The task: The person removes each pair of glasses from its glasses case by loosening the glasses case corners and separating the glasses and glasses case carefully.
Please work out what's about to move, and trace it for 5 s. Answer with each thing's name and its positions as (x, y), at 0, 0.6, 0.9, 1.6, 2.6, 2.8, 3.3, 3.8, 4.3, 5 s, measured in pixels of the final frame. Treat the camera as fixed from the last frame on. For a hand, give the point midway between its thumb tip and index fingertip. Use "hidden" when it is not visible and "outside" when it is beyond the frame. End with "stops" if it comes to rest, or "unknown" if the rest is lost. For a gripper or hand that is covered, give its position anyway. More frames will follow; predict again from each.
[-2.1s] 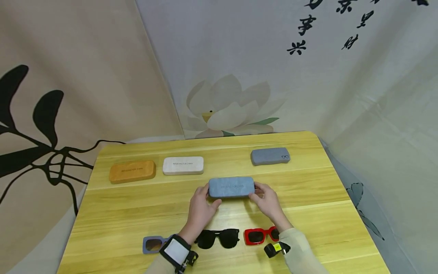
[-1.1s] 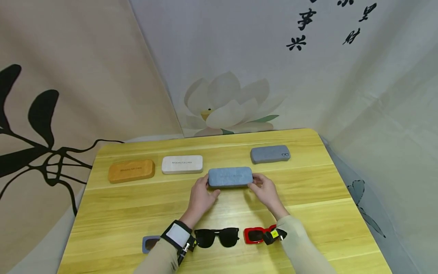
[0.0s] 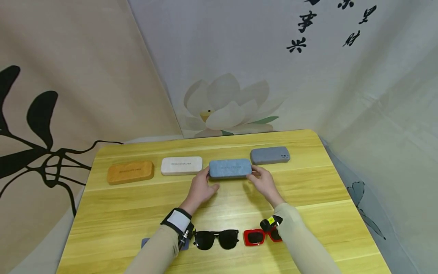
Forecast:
light blue glasses case: (230, 169) (231, 165) (232, 163) (231, 161) stops
left hand: (211, 174) (212, 171) (212, 171) (212, 170) (209, 171) (210, 170) (222, 169) (238, 169) (254, 170) (261, 166)
right hand: (245, 170) (245, 165) (245, 164) (244, 165) (250, 170) (252, 171) (266, 170) (278, 163) (284, 162) (284, 160)

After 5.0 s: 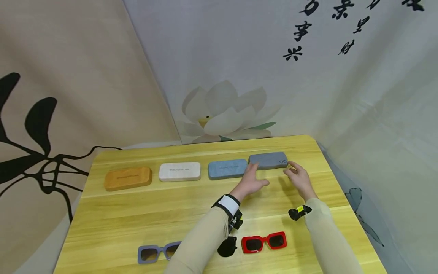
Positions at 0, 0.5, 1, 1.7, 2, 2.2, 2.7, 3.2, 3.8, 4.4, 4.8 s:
gray glasses case: (268, 161) (268, 161) (268, 161) (272, 163) (273, 163) (271, 163) (265, 162) (253, 164) (239, 170) (229, 178) (224, 184)
left hand: (259, 171) (259, 169) (261, 166) (261, 167) (260, 167) (257, 167) (249, 166) (235, 170) (220, 177) (207, 185) (202, 191)
right hand: (282, 165) (281, 164) (281, 164) (285, 166) (286, 166) (285, 166) (280, 167) (268, 169) (254, 175) (244, 185) (239, 191)

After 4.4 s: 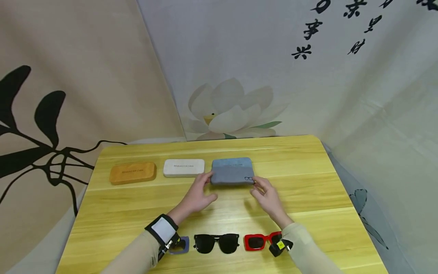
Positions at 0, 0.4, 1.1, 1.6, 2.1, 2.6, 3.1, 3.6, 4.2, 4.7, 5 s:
gray glasses case: (233, 176) (228, 182) (224, 191) stops
left hand: (211, 182) (206, 188) (201, 194) (201, 196) (197, 197) (204, 193) stops
right hand: (247, 183) (243, 189) (239, 196) (239, 198) (239, 197) (237, 190) (234, 190) stops

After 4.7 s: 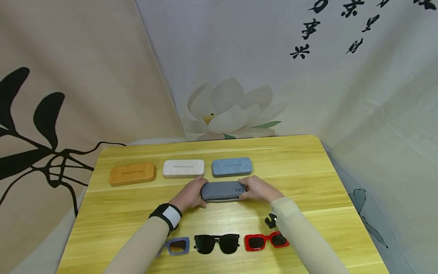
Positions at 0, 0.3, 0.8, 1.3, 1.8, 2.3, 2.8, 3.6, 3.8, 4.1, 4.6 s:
right hand: (234, 189) (234, 188) (235, 185) (235, 181) (236, 179) (242, 182) (242, 185) stops

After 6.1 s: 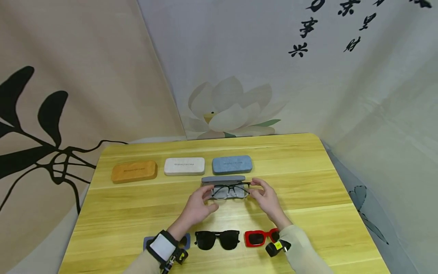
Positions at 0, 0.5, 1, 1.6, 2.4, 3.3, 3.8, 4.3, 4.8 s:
black-framed clear eyeglasses: (231, 190) (238, 190) (246, 192) (257, 195) (279, 203) (298, 215) (305, 220) (310, 225) (307, 229)
left hand: (212, 195) (218, 197) (226, 200) (238, 203) (260, 211) (281, 228) (288, 239) (292, 248) (287, 249)
right hand: (248, 184) (254, 185) (261, 186) (272, 190) (292, 200) (308, 211) (315, 216) (321, 218) (321, 219)

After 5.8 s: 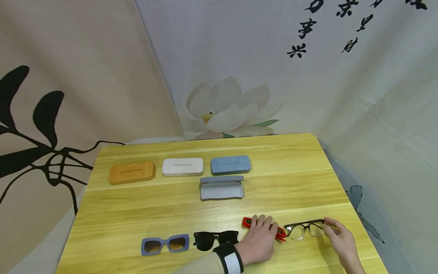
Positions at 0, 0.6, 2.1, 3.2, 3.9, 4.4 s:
red sunglasses: (264, 228) (262, 231) (264, 237) (264, 237) (267, 237) (267, 237)
left hand: (270, 234) (267, 236) (269, 247) (268, 249) (261, 235) (248, 220)
right hand: (319, 221) (319, 220) (319, 220) (320, 219) (321, 213) (311, 202)

